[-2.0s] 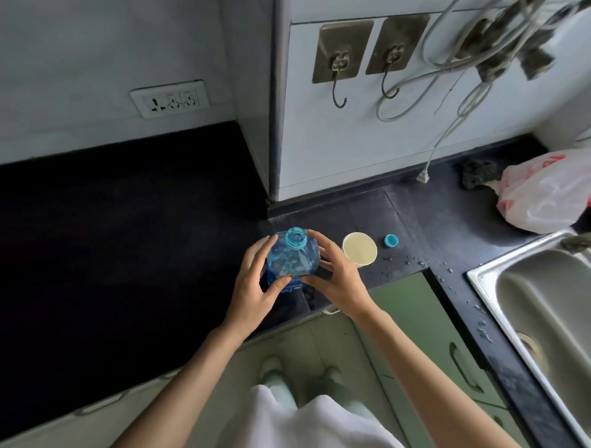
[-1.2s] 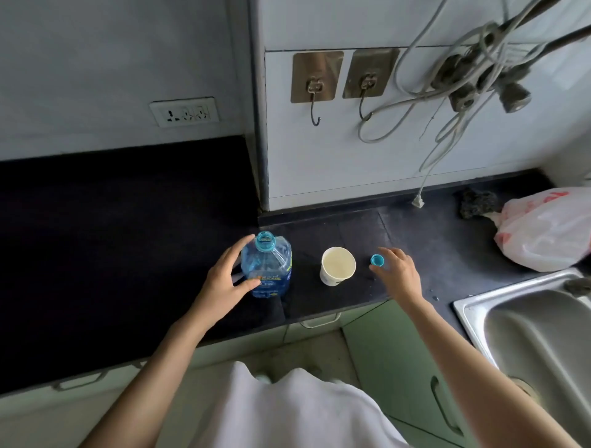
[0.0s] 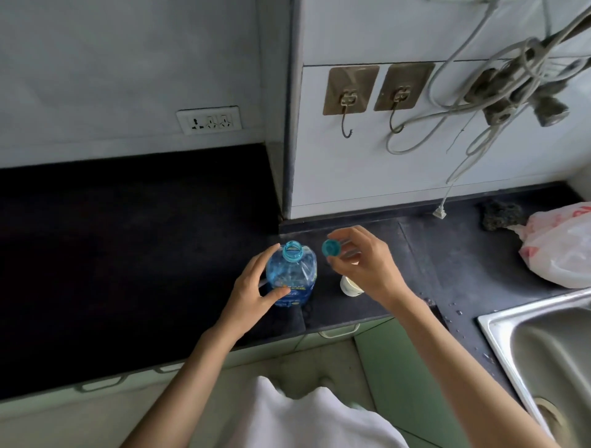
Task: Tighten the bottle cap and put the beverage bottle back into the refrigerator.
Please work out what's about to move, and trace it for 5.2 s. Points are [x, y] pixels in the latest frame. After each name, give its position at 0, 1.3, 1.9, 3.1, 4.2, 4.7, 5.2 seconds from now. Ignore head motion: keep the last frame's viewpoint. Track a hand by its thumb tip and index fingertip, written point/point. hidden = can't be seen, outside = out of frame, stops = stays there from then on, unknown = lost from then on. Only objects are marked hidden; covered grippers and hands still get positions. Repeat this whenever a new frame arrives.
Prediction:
light blue bottle cap: [331, 248] [292, 249] stops
right hand: [330, 260]/[329, 241] [292, 255]/[281, 237] [288, 263]/[281, 232] [299, 255]/[286, 232] [295, 255]/[285, 232] [277, 257]/[292, 238] [293, 256]/[284, 237]

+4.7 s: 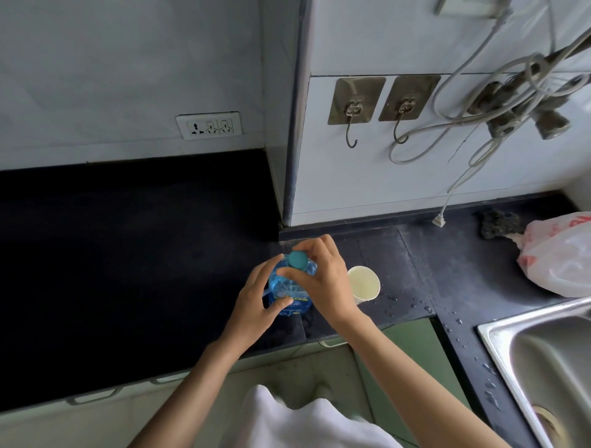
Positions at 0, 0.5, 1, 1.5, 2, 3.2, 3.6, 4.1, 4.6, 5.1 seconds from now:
blue beverage bottle: [292, 287] [293, 287] [288, 288] [291, 287] [284, 286] [292, 281] [267, 271] [250, 332] outside outside
light blue bottle cap: [297, 260] [296, 260] [296, 260] [294, 260] [292, 258] [296, 255] [265, 228] [210, 269] outside outside
left hand: [291, 295]/[282, 254] [289, 296]/[284, 255] [289, 297]/[283, 256] [289, 297]/[282, 255] [289, 294]/[281, 253] [282, 289]/[271, 254] [259, 284]/[239, 248] [238, 344]/[190, 317] outside outside
right hand: [279, 267]/[295, 248] [296, 266]/[287, 247] [285, 264]/[296, 251] [292, 266]/[295, 250] [290, 258]/[301, 259] [301, 295]/[322, 259] [285, 278]/[302, 238] [272, 328]/[268, 270] outside outside

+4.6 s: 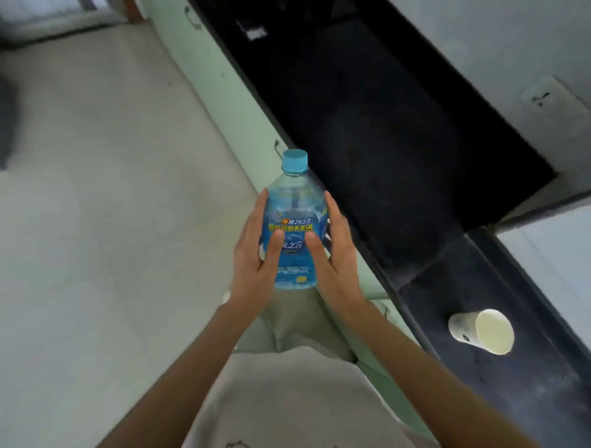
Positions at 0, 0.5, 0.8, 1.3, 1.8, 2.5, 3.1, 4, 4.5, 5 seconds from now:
blue beverage bottle: [295, 228] [137, 175] [54, 149] outside outside outside outside outside outside outside
light blue bottle cap: [295, 161] [46, 87] outside outside outside outside outside hidden hidden hidden
left hand: [279, 225]/[265, 189] [90, 166]/[62, 139] outside outside outside outside outside outside unknown
right hand: [309, 228]/[325, 192] [125, 158]/[135, 125] [26, 123]/[31, 91] outside outside outside outside outside outside outside

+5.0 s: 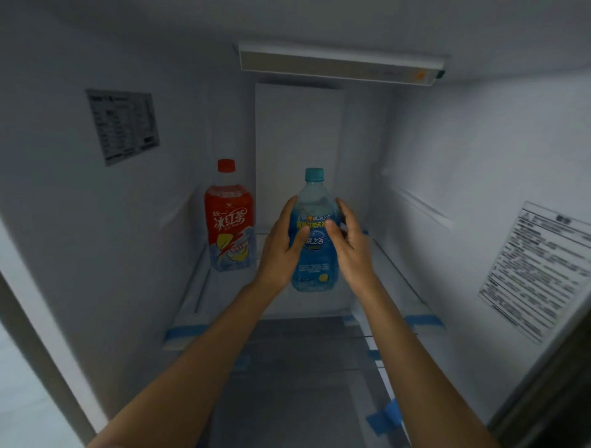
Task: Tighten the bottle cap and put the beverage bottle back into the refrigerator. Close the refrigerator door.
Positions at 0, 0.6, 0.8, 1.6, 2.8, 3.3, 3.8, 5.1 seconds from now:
blue beverage bottle: [315, 236] [315, 235] [314, 235] [306, 258] stops
light blue bottle cap: [314, 175] [316, 178] [312, 179] [306, 194] hidden hidden hidden hidden
left hand: [308, 222]/[304, 193] [311, 230]/[309, 201] [300, 232]/[286, 203] [260, 390]/[254, 363] unknown
right hand: [325, 219]/[335, 200] [328, 226]/[334, 203] [326, 230]/[330, 209] [351, 396]/[362, 376] unknown

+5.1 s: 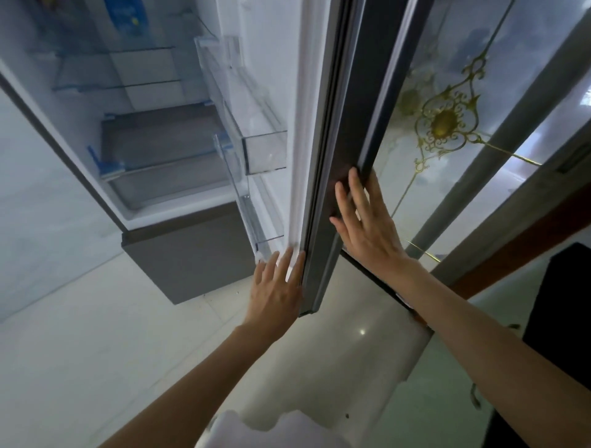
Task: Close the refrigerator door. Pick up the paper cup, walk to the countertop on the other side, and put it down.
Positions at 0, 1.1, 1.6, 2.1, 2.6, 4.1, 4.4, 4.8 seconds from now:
gray refrigerator door: [309, 139] [147, 79] [123, 44] [92, 49] [96, 45] [76, 124] stops
left hand: [303, 290]/[297, 254] [148, 293]/[133, 257] [91, 252]/[68, 220] [66, 221]/[50, 196] [65, 193]/[45, 166] outside outside outside
right hand: [330, 214]/[339, 180] [98, 222]/[81, 180] [27, 192]/[0, 147] [9, 159]/outside [8, 122]/outside outside outside outside

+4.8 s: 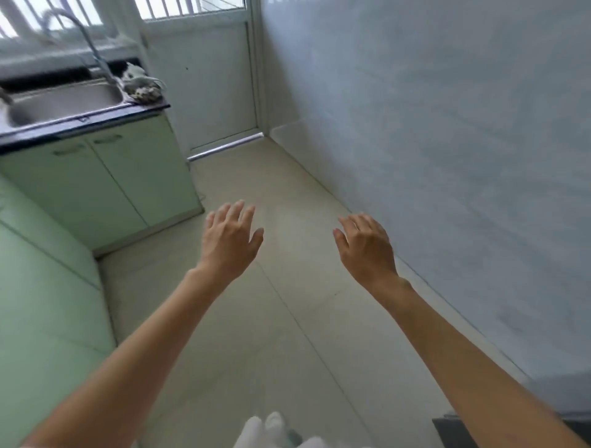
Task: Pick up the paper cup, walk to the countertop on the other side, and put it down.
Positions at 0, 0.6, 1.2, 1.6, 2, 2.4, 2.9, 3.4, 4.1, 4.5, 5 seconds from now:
left hand: [258, 229]/[248, 207] [153, 209]/[138, 193] [127, 167]/[108, 160] [81, 153]/[63, 148] [45, 154]/[28, 152] [5, 139]/outside outside outside outside outside outside
right hand: [338, 231]/[343, 225] [220, 184]/[223, 175] [169, 137]/[167, 132] [119, 128]/[117, 125] [77, 129]/[78, 129] [26, 113]/[24, 113] outside outside outside outside outside

